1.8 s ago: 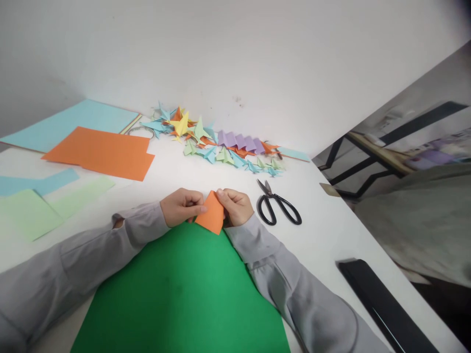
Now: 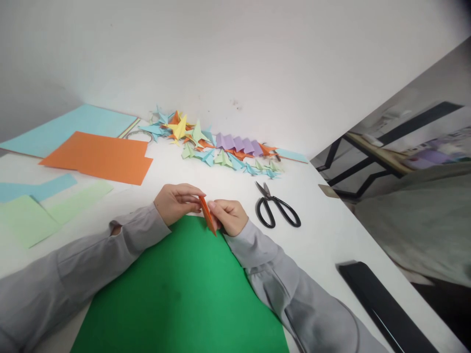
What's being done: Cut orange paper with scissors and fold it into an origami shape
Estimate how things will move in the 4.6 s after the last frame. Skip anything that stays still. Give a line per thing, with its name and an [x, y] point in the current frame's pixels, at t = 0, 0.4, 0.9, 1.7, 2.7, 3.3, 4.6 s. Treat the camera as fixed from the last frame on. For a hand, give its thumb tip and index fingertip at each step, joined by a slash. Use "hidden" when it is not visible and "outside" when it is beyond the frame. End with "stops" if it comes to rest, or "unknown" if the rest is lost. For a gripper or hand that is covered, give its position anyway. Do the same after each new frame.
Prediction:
small folded orange paper: [208, 215] [208, 218] [195, 217] stops
left hand: [205, 208]/[205, 197] [208, 202]/[206, 199] [199, 203]/[202, 191] [200, 198]/[202, 201] [199, 197]/[199, 202] [203, 197]/[202, 202] [200, 189]/[202, 198]
right hand: [208, 201]/[211, 224] [207, 202]/[212, 224] [210, 202]/[212, 206] [210, 205]/[207, 198] [208, 208]/[200, 195] [206, 208]/[199, 197] [203, 204]/[206, 205]

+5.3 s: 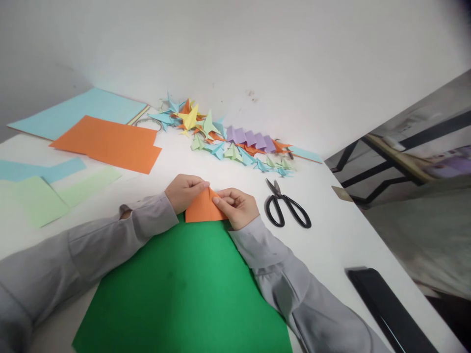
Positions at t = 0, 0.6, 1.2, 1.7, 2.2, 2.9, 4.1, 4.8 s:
left hand: [211, 184]/[206, 196] [212, 188]/[209, 195] [211, 177]/[210, 196] [217, 194]/[213, 195] [217, 197]/[212, 197] [218, 197]/[211, 199] [217, 189]/[202, 194] [215, 187]/[200, 191]
right hand: [212, 198]/[213, 198] [211, 198]/[213, 200] [212, 198]/[213, 200] [212, 197]/[214, 200] [214, 198]/[213, 205] [213, 200]/[213, 208] [213, 198]/[228, 219] [215, 198]/[230, 223]

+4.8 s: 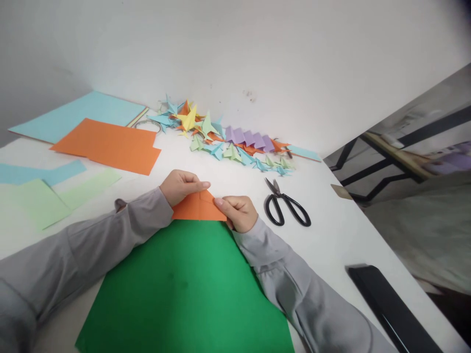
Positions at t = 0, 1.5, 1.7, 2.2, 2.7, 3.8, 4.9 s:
small folded orange paper: [199, 207] [202, 195] [202, 195] [209, 199] stops
left hand: [214, 187]/[199, 191] [207, 181]/[207, 177] [206, 172]/[208, 175] [221, 183]/[223, 182] [221, 191]/[220, 187] [218, 187]/[215, 192] [220, 191]/[216, 192]
right hand: [214, 198]/[229, 223] [205, 182]/[208, 186] [206, 180]/[208, 186] [210, 183]/[211, 187] stops

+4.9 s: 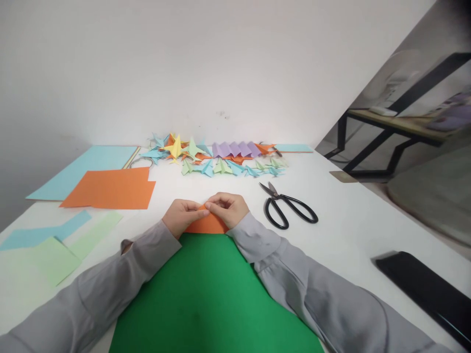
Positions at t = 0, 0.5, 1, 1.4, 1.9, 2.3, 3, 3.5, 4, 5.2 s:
left hand: [212, 212]/[211, 213] [213, 215]/[212, 216] [211, 210]/[211, 214] [209, 208]/[210, 211] [211, 210]/[211, 207] [211, 208]/[210, 206] [215, 217]/[210, 212] [213, 212]/[210, 216] [216, 219]/[211, 219] [214, 215]/[198, 224]
right hand: [205, 205]/[205, 206] [203, 206]/[207, 208] [205, 204]/[207, 207] [206, 206]/[206, 205] [205, 204]/[206, 204] [205, 203]/[205, 202] [203, 206]/[206, 207] [204, 205]/[210, 209] [201, 207]/[209, 211] [202, 209]/[224, 218]

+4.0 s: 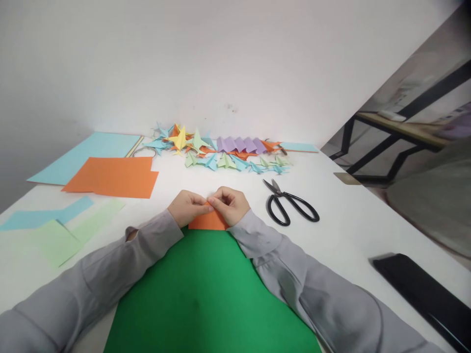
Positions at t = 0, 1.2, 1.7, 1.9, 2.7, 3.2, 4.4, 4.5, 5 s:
small folded orange paper: [208, 220] [212, 222] [216, 220] [218, 219] [220, 216] [221, 217] [210, 217] stops
left hand: [219, 211]/[213, 211] [217, 206]/[200, 215] [221, 209]/[200, 218] [219, 209]/[203, 218] [217, 201]/[205, 215] [220, 211]/[197, 219] [215, 206]/[211, 210] stops
right hand: [205, 198]/[212, 203] [206, 200]/[226, 211] [211, 197]/[226, 210] [214, 195]/[228, 208] [216, 193]/[227, 206] [214, 194]/[228, 207] [210, 208]/[221, 213] stops

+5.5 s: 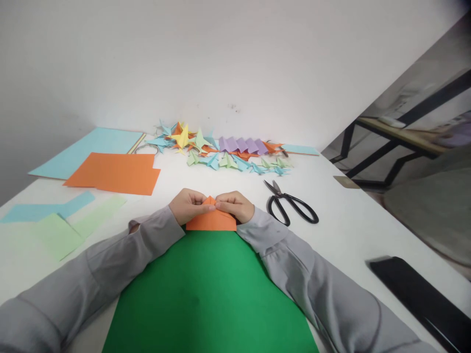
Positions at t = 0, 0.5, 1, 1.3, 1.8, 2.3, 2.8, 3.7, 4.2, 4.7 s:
small folded orange paper: [211, 218] [208, 211] [205, 206] [205, 205] [208, 214] [212, 231] [216, 232] [216, 231] [219, 226] [217, 227]
left hand: [220, 210]/[209, 212] [215, 202]/[208, 203] [211, 195]/[205, 198] [210, 194]/[204, 197] [215, 206]/[205, 207] [219, 223]/[206, 224] [220, 223]/[217, 222] [221, 216]/[197, 221] [220, 210]/[191, 219] [219, 220]/[209, 222]
right hand: [213, 204]/[225, 213] [211, 197]/[227, 210] [216, 190]/[232, 208] [219, 187]/[229, 209] [213, 193]/[226, 211] [203, 209]/[221, 219] [207, 202]/[212, 217] [208, 204]/[215, 218] [215, 198]/[225, 214] [207, 203]/[215, 217]

